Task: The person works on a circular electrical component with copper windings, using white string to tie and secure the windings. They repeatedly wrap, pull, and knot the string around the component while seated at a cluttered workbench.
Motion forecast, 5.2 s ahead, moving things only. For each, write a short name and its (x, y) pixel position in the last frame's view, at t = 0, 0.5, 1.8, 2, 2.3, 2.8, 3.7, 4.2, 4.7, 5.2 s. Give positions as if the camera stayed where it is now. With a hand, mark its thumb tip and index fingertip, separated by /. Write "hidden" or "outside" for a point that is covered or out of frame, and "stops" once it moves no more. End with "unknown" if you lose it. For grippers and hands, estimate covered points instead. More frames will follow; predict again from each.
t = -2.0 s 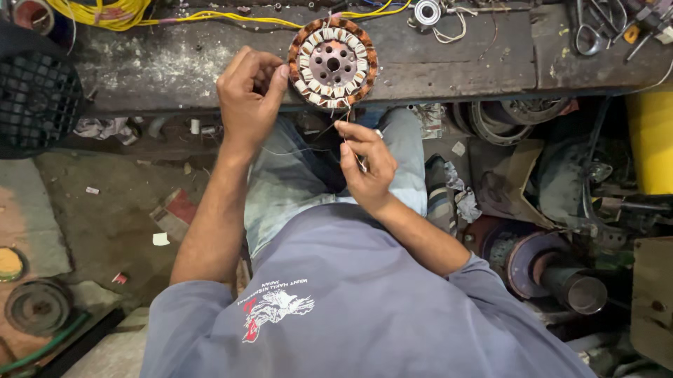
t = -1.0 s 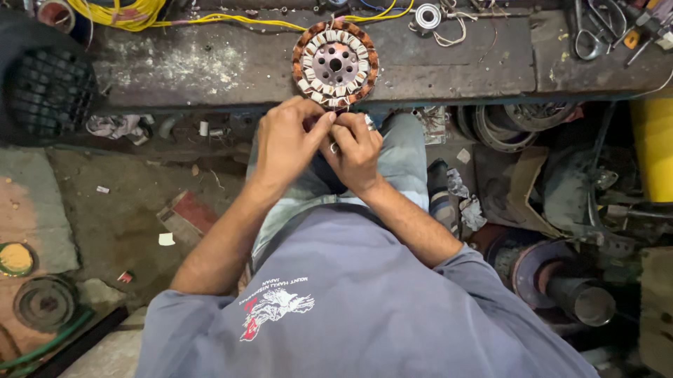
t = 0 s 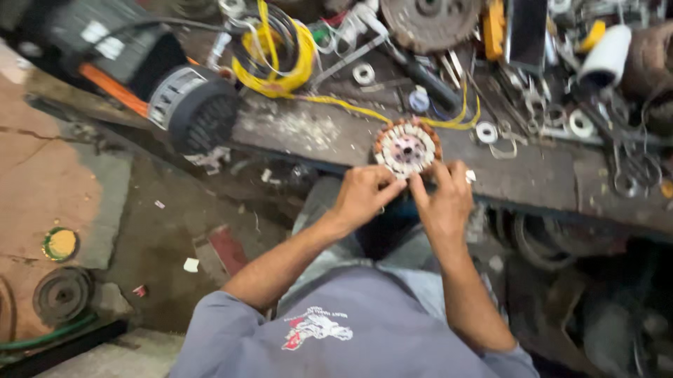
white string: (383, 208) (399, 216) (402, 225) (408, 206) (407, 195) (400, 240) (402, 262) (390, 251) (399, 254) (405, 259)
left hand: (402, 184)/(392, 186) (403, 193)/(400, 191) (398, 195)/(402, 193) (402, 204)/(408, 200) (402, 218)/(404, 206) (397, 242)/(394, 239) (405, 221)/(409, 214) (403, 198)/(407, 195) (411, 207)/(418, 208) (409, 198)/(415, 199)
right hand: (413, 176)/(428, 171) (412, 176)/(425, 176) (413, 192)/(427, 177) (415, 191)/(429, 177) (420, 207)/(429, 192) (409, 238)/(406, 236) (406, 236)/(402, 235) (401, 239)/(409, 227) (410, 246)/(410, 240) (412, 247)/(415, 240)

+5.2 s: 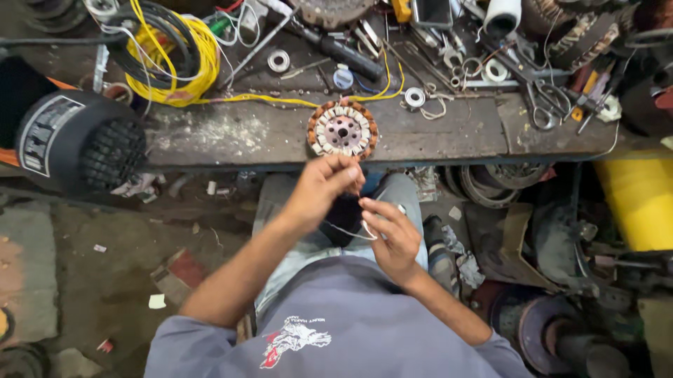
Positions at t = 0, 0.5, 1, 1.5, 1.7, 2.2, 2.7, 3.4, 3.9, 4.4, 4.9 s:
white string: (363, 234) (362, 205) (356, 208) (359, 205) (358, 206) (353, 203) (362, 198) (360, 207) (361, 202) (348, 209) (357, 207)
left hand: (353, 172)/(359, 171) (355, 204)/(354, 203) (353, 210)/(350, 209) (353, 217)/(352, 213) (356, 208)/(351, 205) (350, 204)/(349, 202) (353, 219)/(352, 212) (356, 210)/(354, 208) (355, 209)/(357, 199) (350, 190)/(351, 193) (341, 170)/(341, 171)
right hand: (367, 221)/(368, 213) (371, 220)/(370, 207) (363, 208)/(362, 202) (362, 203)/(362, 207) (362, 212)/(366, 208) (358, 208)/(356, 200) (363, 204)/(365, 199) (364, 211)/(366, 205) (369, 200)/(367, 204) (356, 211)/(351, 210) (363, 208)/(357, 202)

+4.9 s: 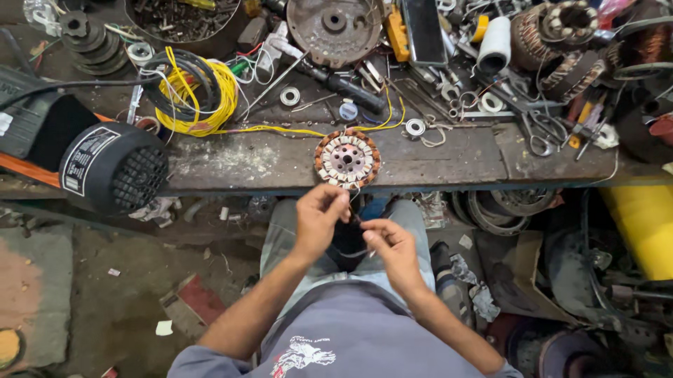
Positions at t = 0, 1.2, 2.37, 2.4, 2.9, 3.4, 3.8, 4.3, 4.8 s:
white string: (363, 231) (375, 260) (367, 236) (367, 236) (367, 230) (364, 230) (346, 227) stops
left hand: (347, 195)/(348, 196) (370, 200)/(370, 201) (313, 154)/(310, 150) (314, 153)/(309, 149) (313, 153)/(310, 151) (314, 154)/(310, 152) (315, 153)/(311, 155) (364, 184)/(365, 172) (364, 177)/(365, 172)
right hand: (368, 232)/(363, 226) (381, 228)/(380, 218) (376, 219)/(374, 212) (377, 218)/(374, 211) (381, 215)/(377, 210) (376, 210)/(372, 203) (357, 210)/(353, 199) (353, 214)/(348, 199) (347, 213)/(348, 195)

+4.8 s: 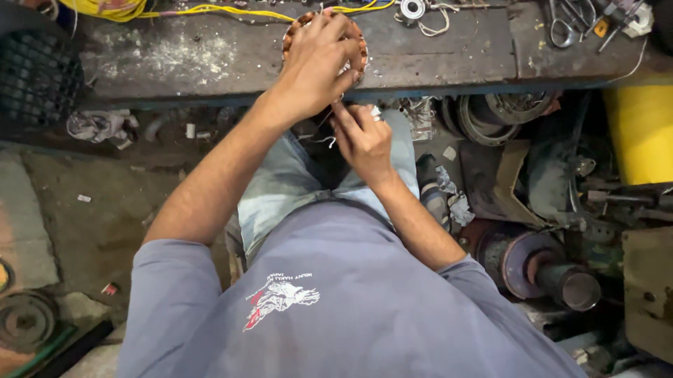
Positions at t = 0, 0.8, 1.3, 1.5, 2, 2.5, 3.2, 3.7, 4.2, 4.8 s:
white string: (328, 140) (333, 143) (336, 129) (340, 119) (350, 97) (391, 79) (425, 204) (336, 149) (441, 146) (451, 171)
left hand: (354, 74)/(355, 66) (357, 72)/(358, 54) (358, 31)/(355, 26) (389, 76)/(387, 74) (347, 76)/(329, 54) (342, 105)/(348, 87) (385, 150)/(402, 135) (338, 183)/(329, 189) (350, 171)/(340, 176) (342, 151)/(337, 156)
right hand: (334, 122)/(334, 99) (330, 145)/(339, 111) (348, 143)/(354, 117) (367, 122)/(381, 89) (355, 80)/(346, 62) (482, 25)/(473, 20) (533, 229)/(529, 217) (395, 152)/(392, 153) (564, 160)/(559, 178) (593, 192)/(581, 195)

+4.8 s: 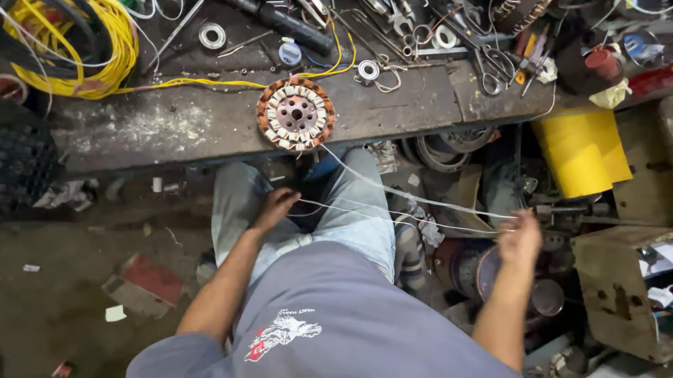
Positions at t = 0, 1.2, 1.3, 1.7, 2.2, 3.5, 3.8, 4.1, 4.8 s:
white string: (410, 200) (357, 156) (348, 163) (317, 192) (316, 201) (353, 201) (356, 212) (345, 192) (332, 177)
left hand: (309, 192)/(305, 197) (311, 165)/(307, 146) (311, 163)/(308, 145) (309, 161)/(309, 144) (307, 163)/(315, 151) (336, 202)/(338, 202) (322, 191)/(320, 170) (338, 194)/(332, 206) (288, 167)/(291, 174)
right hand: (530, 204)/(521, 208) (380, 156)/(376, 145) (373, 157)/(369, 147) (329, 213)/(324, 197) (332, 228)/(317, 224) (374, 190)/(374, 197) (393, 185)/(391, 190) (361, 188)/(362, 191) (385, 187)/(385, 190)

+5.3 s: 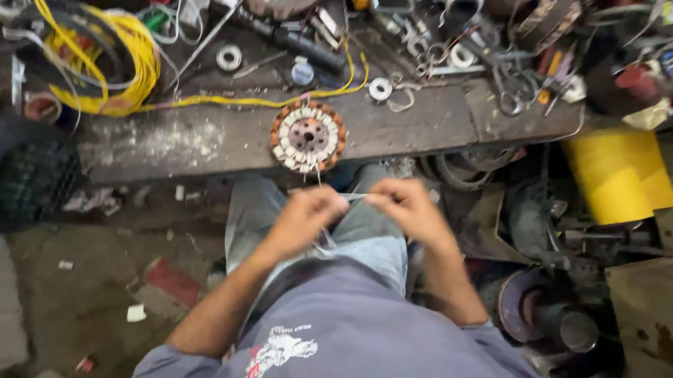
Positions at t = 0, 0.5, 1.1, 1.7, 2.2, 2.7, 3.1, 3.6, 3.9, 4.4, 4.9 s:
white string: (352, 197) (343, 200) (330, 212) (331, 207) (309, 196) (317, 169) (313, 174) (309, 174) (308, 174) (309, 176) (323, 168)
left hand: (345, 204)/(345, 207) (348, 212)/(346, 205) (320, 195)/(323, 203) (344, 218)/(339, 197) (318, 210)/(309, 206) (293, 130)/(282, 127) (264, 135)/(239, 119) (252, 126)/(235, 115) (252, 127)/(234, 115) (288, 141)/(271, 129) (326, 155)/(319, 146)
right hand: (371, 201)/(373, 204) (358, 203)/(360, 204) (366, 195)/(368, 197) (347, 222)/(337, 211) (354, 200)/(350, 191) (353, 156)/(350, 151) (336, 155)/(336, 149) (331, 155)/(332, 155) (333, 156)/(333, 151) (323, 156)/(326, 149) (325, 153)/(325, 151)

